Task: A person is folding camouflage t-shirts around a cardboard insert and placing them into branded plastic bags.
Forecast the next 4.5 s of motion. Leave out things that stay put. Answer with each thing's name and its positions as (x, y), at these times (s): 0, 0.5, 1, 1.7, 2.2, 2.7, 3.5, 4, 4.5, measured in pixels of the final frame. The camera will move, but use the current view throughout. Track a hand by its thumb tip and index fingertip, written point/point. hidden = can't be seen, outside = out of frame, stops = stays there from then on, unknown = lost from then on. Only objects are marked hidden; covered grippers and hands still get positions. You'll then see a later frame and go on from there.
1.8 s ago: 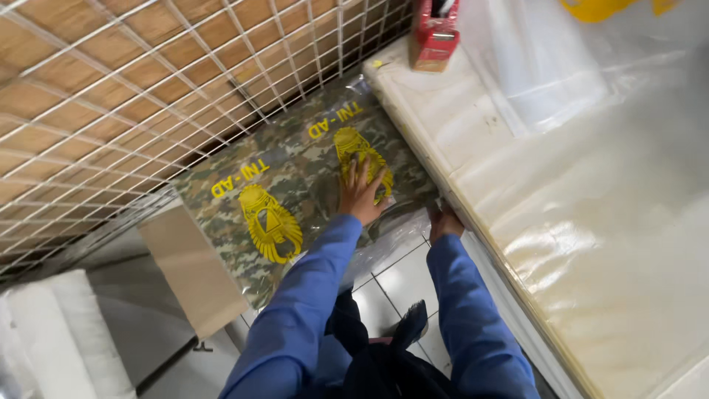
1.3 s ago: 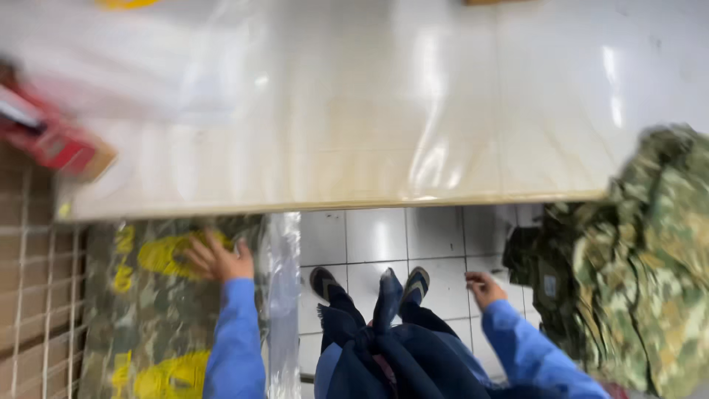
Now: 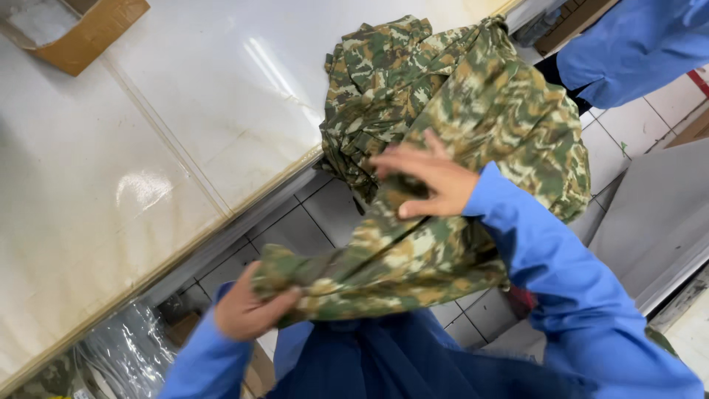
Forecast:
camouflage t-shirt: (443, 227) (90, 237) (45, 201) (160, 207) (99, 213) outside (119, 213) (81, 180) (91, 171)
right hand: (399, 215)/(372, 167) (317, 91)/(278, 55) (409, 129)/(390, 113) (294, 179)/(291, 158) (296, 47)/(301, 50) (380, 32)/(374, 35) (287, 192)/(285, 170) (211, 73)/(222, 41) (265, 163)/(267, 135)

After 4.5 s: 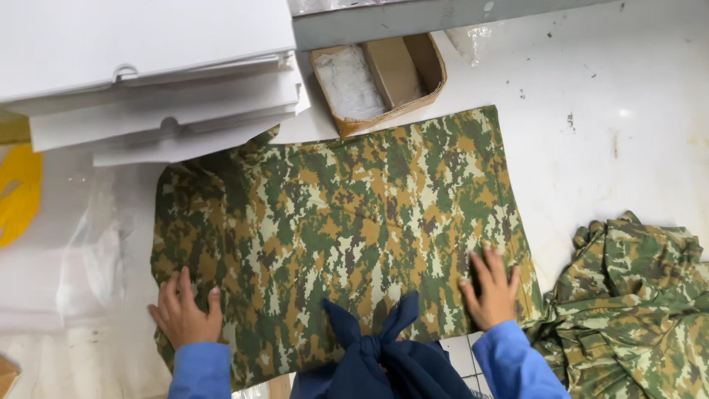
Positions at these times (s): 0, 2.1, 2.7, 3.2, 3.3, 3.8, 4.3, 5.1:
camouflage t-shirt: (343, 238) (180, 374) (180, 374) (180, 374) (180, 374) (72, 281) (244, 259) (343, 256)
white cardboard insert: hidden (313, 76) (264, 280) (256, 268) (258, 265) (232, 282) (234, 317) (181, 256)
right hand: (466, 275)/(478, 247) (436, 39)/(419, 36) (350, 224)/(356, 206) (346, 215)/(354, 197) (347, 215)/(354, 196) (246, 144)/(255, 111) (301, 317)/(289, 314) (532, 217)/(525, 204)

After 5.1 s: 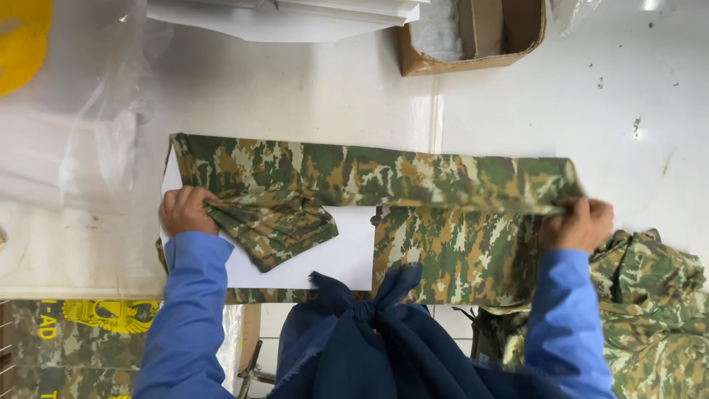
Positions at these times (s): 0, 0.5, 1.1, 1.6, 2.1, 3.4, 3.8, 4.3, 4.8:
camouflage t-shirt: (393, 216) (387, 234) (319, 293) (335, 305) (345, 286) (411, 259) (376, 226) (398, 206) (404, 194)
left hand: (207, 206)/(215, 208) (206, 187)/(212, 183) (258, 291)/(227, 272) (260, 346)/(264, 339) (295, 191)/(285, 168) (244, 187)/(216, 177) (239, 190)/(225, 184) (244, 208)/(227, 202) (245, 210)/(228, 211)
right hand: (564, 219)/(562, 205) (465, 163)/(482, 142) (316, 258)/(292, 268) (314, 245)/(287, 261) (389, 244)/(383, 239) (492, 205)/(511, 185) (226, 208)/(236, 198) (255, 168)/(270, 154) (420, 47)/(443, 47)

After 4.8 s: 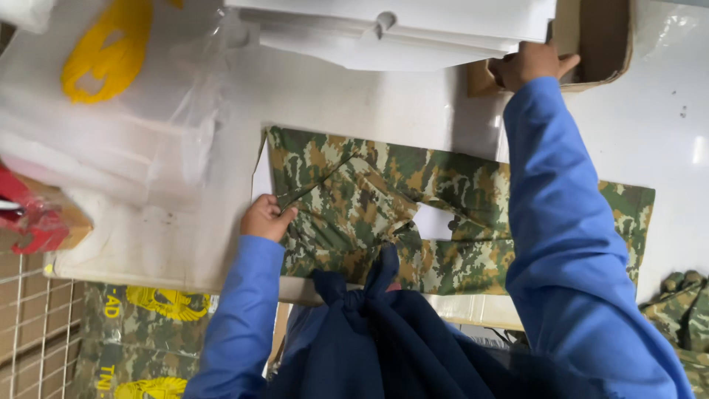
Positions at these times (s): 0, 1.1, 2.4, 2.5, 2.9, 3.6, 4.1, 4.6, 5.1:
camouflage t-shirt: (460, 216) (387, 231) (390, 242) (400, 241) (430, 221) (373, 224) (384, 200) (378, 193) (405, 322)
white cardboard insert: (263, 177) (263, 177) (263, 177) (263, 177) (263, 177) (348, 121) (363, 108) (363, 101) (382, 107)
left hand: (297, 216)/(281, 215) (306, 212)/(294, 198) (297, 209)/(281, 194) (279, 207)/(258, 192) (421, 240)/(418, 187) (353, 264)/(363, 253) (333, 157)/(323, 144) (309, 136)/(276, 118) (299, 202)/(257, 208)
right hand: (486, 68)/(510, 69) (295, 201)/(290, 195) (308, 199)/(304, 196) (391, 196)/(383, 183) (589, 226)/(593, 224) (381, 148)/(388, 134) (417, 110)/(429, 110) (409, 105)/(435, 97) (502, 107)/(507, 97)

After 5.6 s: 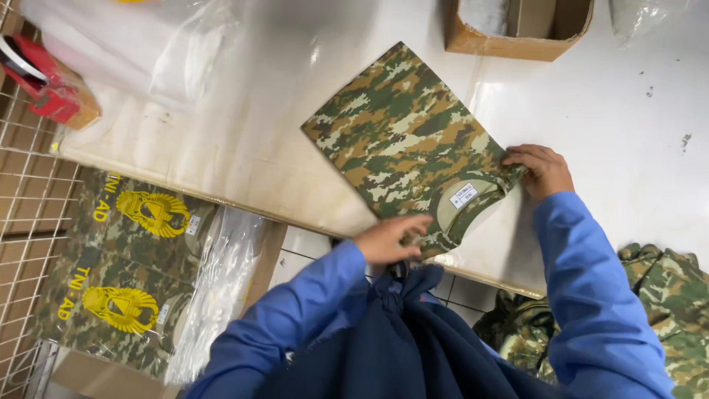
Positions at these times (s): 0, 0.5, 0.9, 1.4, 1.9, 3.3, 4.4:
camouflage t-shirt: (408, 150) (433, 160) (437, 156) (437, 156) (437, 156) (460, 168) (463, 168)
clear plastic bag with yellow logo: hidden hidden outside outside (262, 49) (306, 61) (333, 66)
left hand: (410, 247)/(425, 219) (321, 163)/(328, 151) (173, 44)/(167, 36) outside (329, 86)/(322, 76) (332, 142)/(338, 128) (344, 176)/(314, 158)
right hand: (523, 168)/(507, 162) (396, 162)/(397, 135) (437, 180)/(442, 153) (377, 153)/(406, 122) (330, 138)/(327, 135) (424, 128)/(431, 105) (460, 112)/(463, 120)

